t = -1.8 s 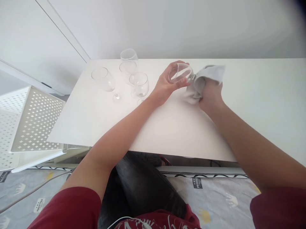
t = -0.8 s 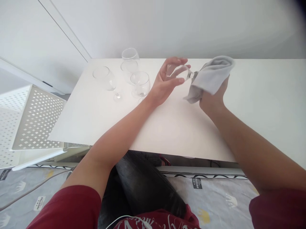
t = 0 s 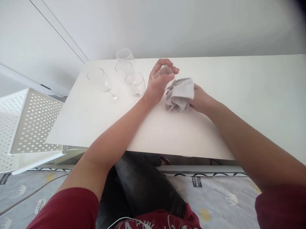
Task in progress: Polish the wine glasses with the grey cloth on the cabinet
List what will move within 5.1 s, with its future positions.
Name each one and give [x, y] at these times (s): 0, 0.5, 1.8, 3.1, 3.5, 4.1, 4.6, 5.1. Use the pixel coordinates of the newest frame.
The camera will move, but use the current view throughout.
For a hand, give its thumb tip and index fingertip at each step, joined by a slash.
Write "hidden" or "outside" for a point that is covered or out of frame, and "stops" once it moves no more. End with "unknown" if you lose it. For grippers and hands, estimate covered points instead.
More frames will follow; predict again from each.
grey cloth: [180, 94] [175, 94] [180, 115] [186, 96] [186, 96] [186, 95] [192, 91] [192, 91]
clear wine glass: [165, 76] [168, 77] [166, 82] [205, 64] [206, 64] [206, 64] [227, 54] [227, 53]
left hand: [172, 73]/[169, 66] [179, 76]/[174, 68] [175, 62]/[170, 66] [161, 71]/[156, 72] [166, 89]/[162, 79] [166, 91]/[156, 82] stops
right hand: [171, 94]/[177, 95] [171, 101]/[175, 96] [179, 117]/[173, 117] [186, 90]/[185, 84] [186, 90]/[185, 83] [183, 89]/[184, 82] [190, 84]/[198, 79] [191, 85]/[197, 80]

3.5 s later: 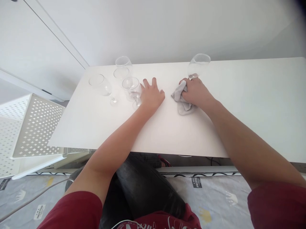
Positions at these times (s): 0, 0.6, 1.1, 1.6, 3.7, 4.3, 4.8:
grey cloth: [182, 98] [182, 98] [188, 93] [188, 94] [194, 81] [197, 77] [196, 79]
clear wine glass: [198, 69] [198, 69] [217, 59] [217, 59] [223, 56] stops
clear wine glass: [124, 79] [121, 82] [122, 81] [129, 78] [169, 77] [170, 82] [169, 79]
left hand: [163, 92]/[159, 83] [163, 94]/[153, 85] [163, 94]/[152, 84] [162, 93]/[152, 84] [163, 73]/[175, 71] [179, 79]/[186, 65] [174, 72]/[176, 71]
right hand: [182, 92]/[180, 86] [179, 92]/[180, 85] [186, 87]/[192, 82] [186, 88]/[192, 82] [196, 77]/[196, 74] [196, 76]/[195, 75] [193, 70]/[204, 72]

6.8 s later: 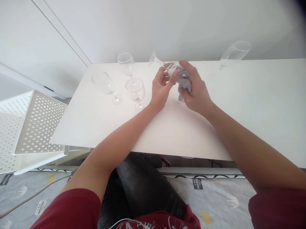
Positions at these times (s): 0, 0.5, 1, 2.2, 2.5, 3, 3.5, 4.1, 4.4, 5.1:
grey cloth: [182, 78] [183, 78] [183, 84] [187, 81] [186, 82] [187, 83] [187, 82] [178, 92] [184, 87] [199, 74]
clear wine glass: [174, 72] [174, 70] [175, 77] [181, 71] [179, 71] [180, 73] [180, 72] [171, 81] [175, 77] [188, 71]
left hand: [177, 69]/[177, 66] [178, 71]/[177, 60] [178, 70]/[178, 66] [173, 69]/[176, 60] [177, 71]/[176, 59] [176, 71]/[177, 61] [179, 72]/[181, 60] [173, 68]/[175, 69] [174, 70]/[176, 63] [172, 66]/[193, 84]
right hand: [175, 92]/[181, 64] [177, 91]/[183, 64] [179, 93]/[181, 67] [183, 91]/[192, 60] [185, 92]/[190, 60] [181, 89]/[188, 64] [184, 91]/[189, 64] [174, 95]/[175, 75] [184, 90]/[184, 70] [204, 70]/[206, 62]

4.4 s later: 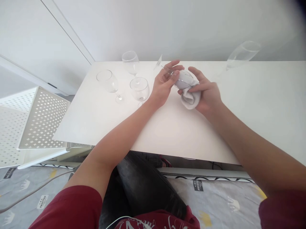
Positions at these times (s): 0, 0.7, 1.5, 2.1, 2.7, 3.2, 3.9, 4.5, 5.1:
grey cloth: [188, 87] [205, 75] [214, 62] [206, 61] [194, 69] [208, 65] [193, 70] [199, 67] [196, 69]
clear wine glass: [180, 77] [194, 71] [186, 75] [193, 75] [190, 77] [192, 74] [187, 77] [190, 77] [188, 78]
left hand: [179, 69]/[181, 63] [176, 66]/[198, 85] [184, 84]/[187, 84] [190, 80]/[194, 86] [184, 72]/[192, 86] [182, 70]/[194, 86] [187, 81]/[186, 87] [186, 70]/[192, 89] [183, 71]/[194, 82]
right hand: [188, 91]/[189, 70] [211, 71]/[212, 63] [220, 68]/[218, 57] [198, 75]/[195, 64] [190, 81]/[187, 74] [202, 76]/[203, 63] [184, 86]/[183, 82] [194, 81]/[190, 72] [192, 83]/[189, 77]

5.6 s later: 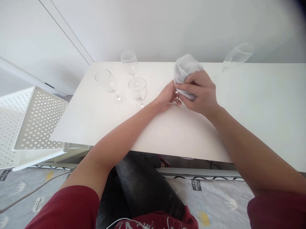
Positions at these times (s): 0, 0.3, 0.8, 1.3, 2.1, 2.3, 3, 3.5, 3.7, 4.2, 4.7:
grey cloth: [186, 73] [193, 72] [196, 65] [184, 75] [188, 67] [196, 67] [199, 64] [183, 71] [208, 64] [192, 66] [189, 74]
clear wine glass: [184, 81] [183, 82] [184, 76] [180, 82] [182, 80] [186, 78] [188, 78] [178, 83] [191, 78] [181, 77] [181, 76]
right hand: [182, 88]/[180, 83] [190, 82]/[185, 75] [189, 83]/[183, 77] [183, 85]/[179, 82] [185, 89]/[181, 84] [193, 81]/[188, 74] [192, 80]/[188, 76] [180, 92]/[175, 92] [204, 73]/[199, 66] [185, 84]/[193, 85] [183, 85]/[187, 89]

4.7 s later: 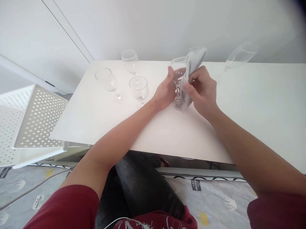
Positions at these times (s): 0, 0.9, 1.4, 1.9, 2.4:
grey cloth: [191, 73] [186, 85] [190, 81] [184, 95] [185, 97]
right hand: [185, 85]/[188, 89] [176, 89]/[181, 88] [177, 85]/[181, 85] [180, 84]/[181, 90] [180, 88]/[181, 94]

